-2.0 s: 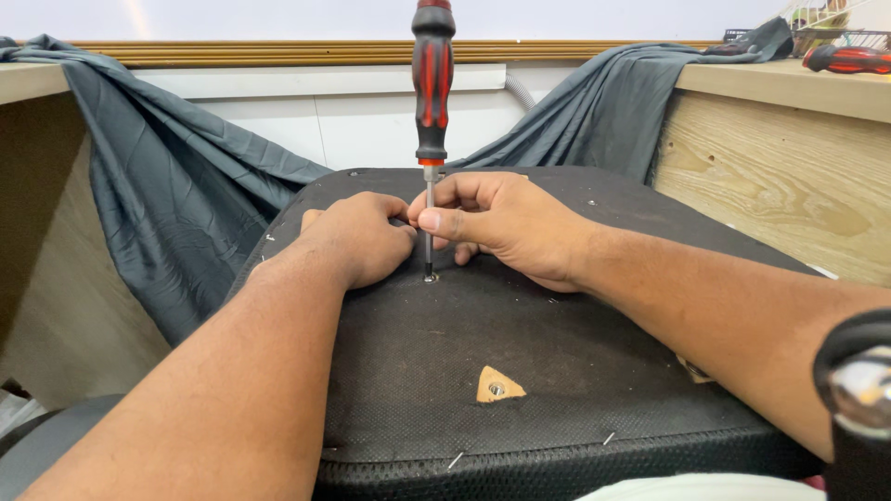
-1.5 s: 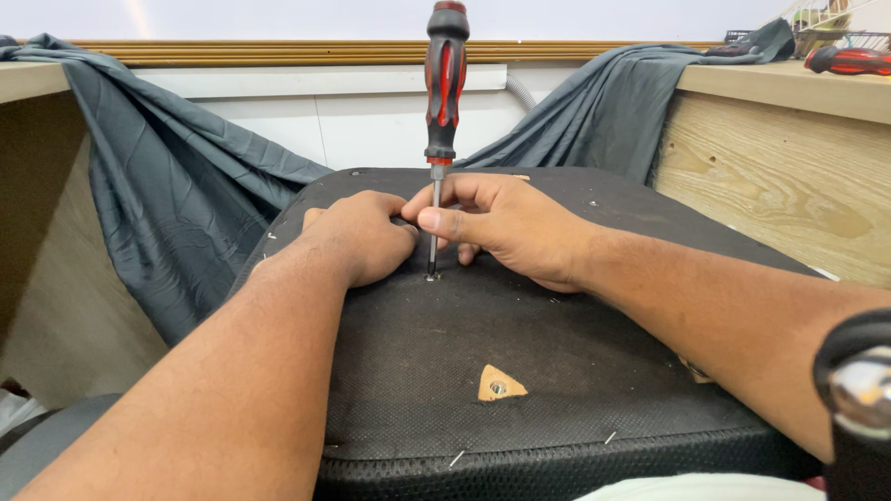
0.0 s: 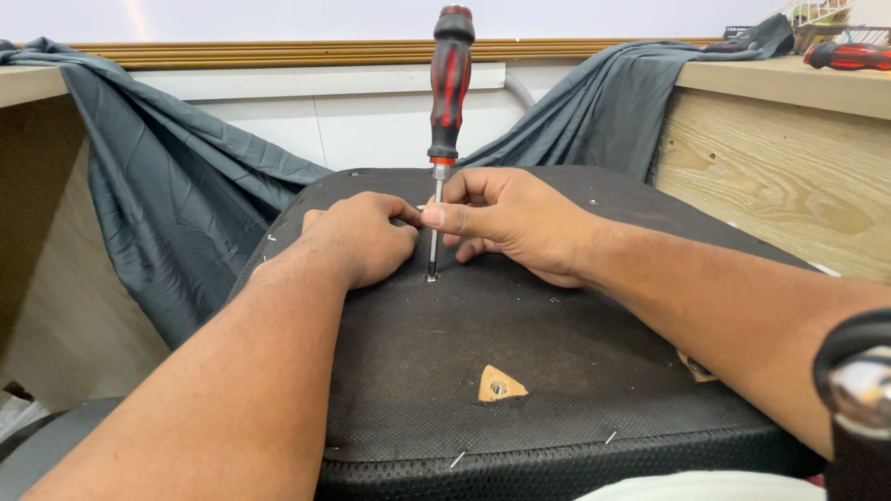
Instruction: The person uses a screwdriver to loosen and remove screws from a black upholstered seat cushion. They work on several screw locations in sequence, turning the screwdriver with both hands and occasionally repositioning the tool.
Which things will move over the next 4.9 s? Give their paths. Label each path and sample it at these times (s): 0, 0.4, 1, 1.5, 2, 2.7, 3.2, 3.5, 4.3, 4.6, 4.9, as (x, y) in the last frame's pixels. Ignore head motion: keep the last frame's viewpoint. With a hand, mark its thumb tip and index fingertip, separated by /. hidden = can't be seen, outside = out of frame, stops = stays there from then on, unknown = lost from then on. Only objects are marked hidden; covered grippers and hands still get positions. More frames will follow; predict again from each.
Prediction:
red and black screwdriver: (444, 141) (450, 143) (474, 229) (499, 211) (543, 128) (621, 140) (642, 128) (656, 125) stops
left hand: (408, 236)/(413, 224) (406, 237)/(415, 226) (410, 236)/(431, 210) (428, 244)/(431, 233) (555, 251)/(526, 229) (639, 221)/(613, 216) (644, 233)/(630, 217) (650, 261)/(634, 222) (648, 248)/(634, 231) (641, 248)/(637, 234) (656, 238)/(627, 240)
right hand: (429, 212)/(426, 221) (430, 209)/(425, 219) (451, 195)/(466, 217) (487, 236)/(520, 249) (559, 161)/(546, 172) (630, 95)/(588, 110) (656, 57)/(607, 73) (669, 57)/(626, 71) (639, 80)/(633, 107) (647, 82)/(642, 117) (641, 94)/(633, 125)

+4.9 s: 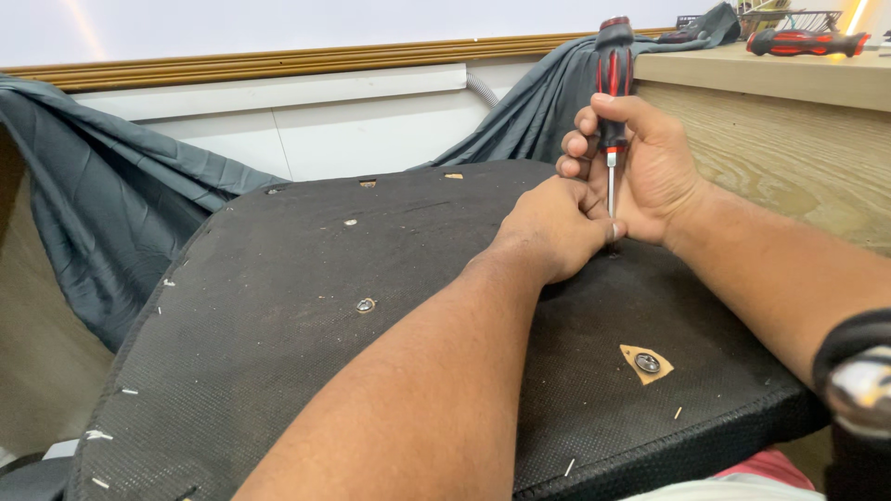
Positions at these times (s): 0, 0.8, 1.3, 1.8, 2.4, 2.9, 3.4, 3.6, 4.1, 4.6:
left hand: (624, 234)/(597, 237) (627, 226)/(603, 211) (626, 228)/(612, 211) (622, 228)/(602, 207) (626, 227)/(615, 232) (631, 240)/(612, 221) (625, 230)/(611, 213) (631, 239)/(607, 213) (627, 250)/(602, 237) (625, 247)/(607, 207)
right hand: (600, 96)/(594, 127) (596, 111)/(588, 154) (601, 115)/(593, 147) (598, 112)/(595, 145) (593, 114)/(597, 149) (597, 118)/(599, 150) (590, 122)/(593, 154) (587, 120)/(598, 153) (594, 117)/(600, 148) (596, 116)/(598, 148)

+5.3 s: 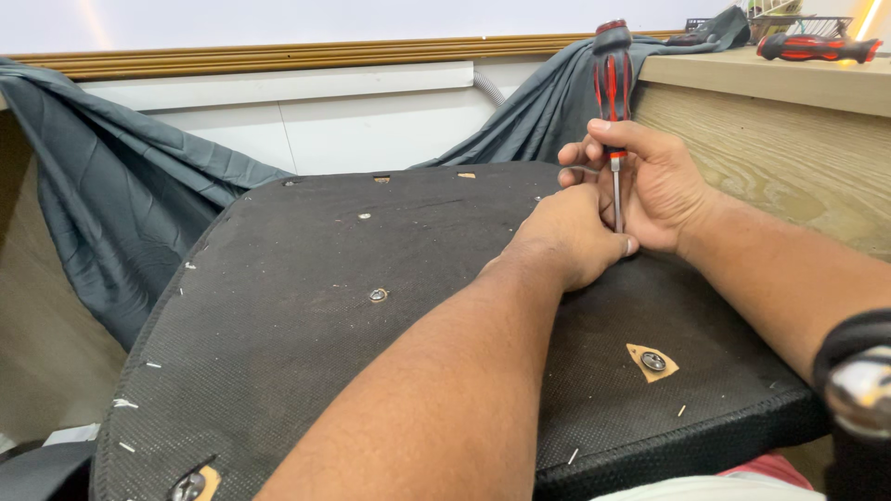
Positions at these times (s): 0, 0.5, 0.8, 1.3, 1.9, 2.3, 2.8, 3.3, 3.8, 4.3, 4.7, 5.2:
red and black screwdriver: (614, 135) (612, 136) (622, 138) (628, 139) (616, 136) (619, 138) (618, 137) (616, 138) (635, 104) (478, 147) (494, 139) (467, 144)
left hand: (635, 248)/(610, 228) (634, 249)/(611, 195) (636, 259)/(604, 238) (633, 251)/(607, 238) (632, 246)/(613, 230) (637, 252)/(598, 233) (631, 243)/(605, 232) (613, 248)/(616, 239) (543, 230)/(548, 228) (404, 215)/(420, 219) (405, 209)/(418, 211) (411, 211)/(421, 214)
right hand: (598, 123)/(602, 153) (599, 126)/(603, 155) (598, 126)/(606, 154) (601, 121)/(610, 152) (599, 124)/(608, 155) (597, 128)/(607, 156) (600, 125)/(606, 152) (598, 126)/(605, 153) (620, 74)/(606, 99) (450, 144)/(452, 188) (457, 167)/(453, 184) (448, 194)/(439, 182)

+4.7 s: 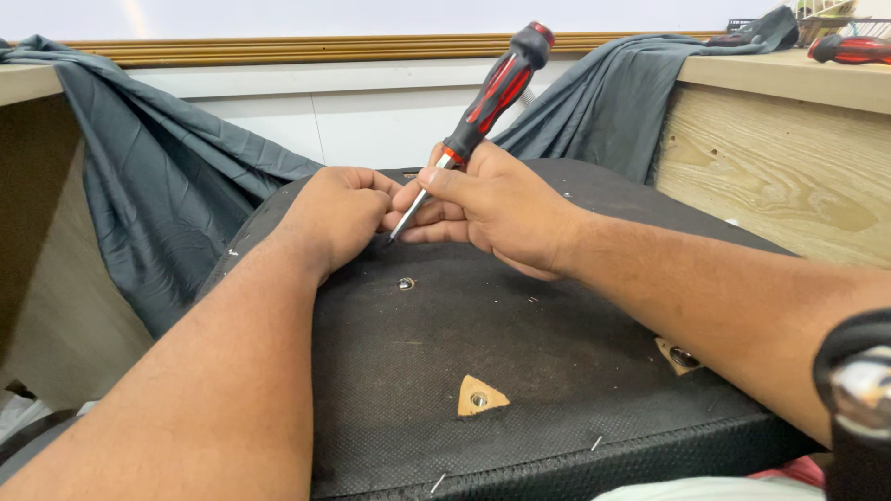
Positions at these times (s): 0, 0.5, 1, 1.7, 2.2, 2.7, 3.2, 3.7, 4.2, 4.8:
red and black screwdriver: (465, 136) (438, 141) (417, 140) (417, 136) (397, 139) (409, 139) stops
left hand: (386, 205)/(401, 208) (392, 207)/(404, 211) (399, 207)/(402, 207) (405, 207)/(403, 207) stops
right hand: (424, 164)/(426, 182) (414, 191)/(411, 179) (404, 206)/(395, 191) (407, 194)/(401, 164) (403, 225)/(380, 222) (404, 225)/(396, 216) (403, 225)/(391, 221) (395, 232)/(391, 226) stops

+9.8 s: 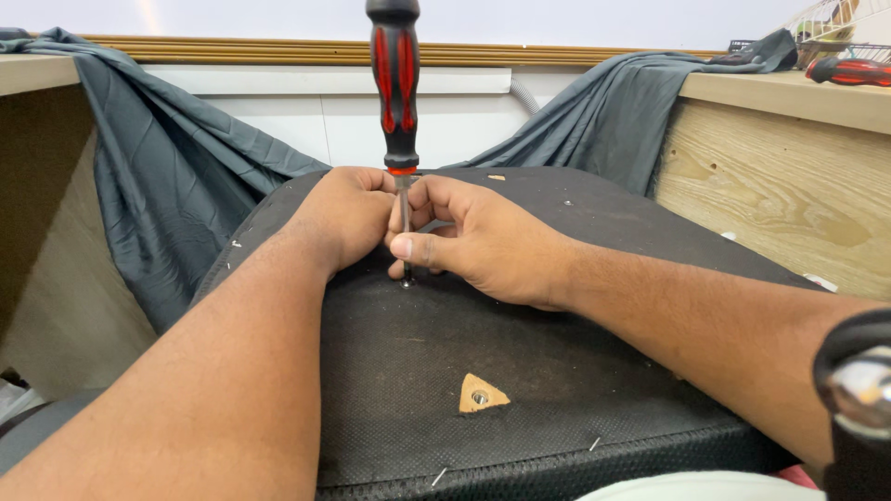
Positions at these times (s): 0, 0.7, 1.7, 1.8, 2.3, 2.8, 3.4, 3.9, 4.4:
red and black screwdriver: (400, 139) (401, 140) (405, 141) (408, 141) (412, 139) (406, 140) (405, 141) (422, 140) (408, 141)

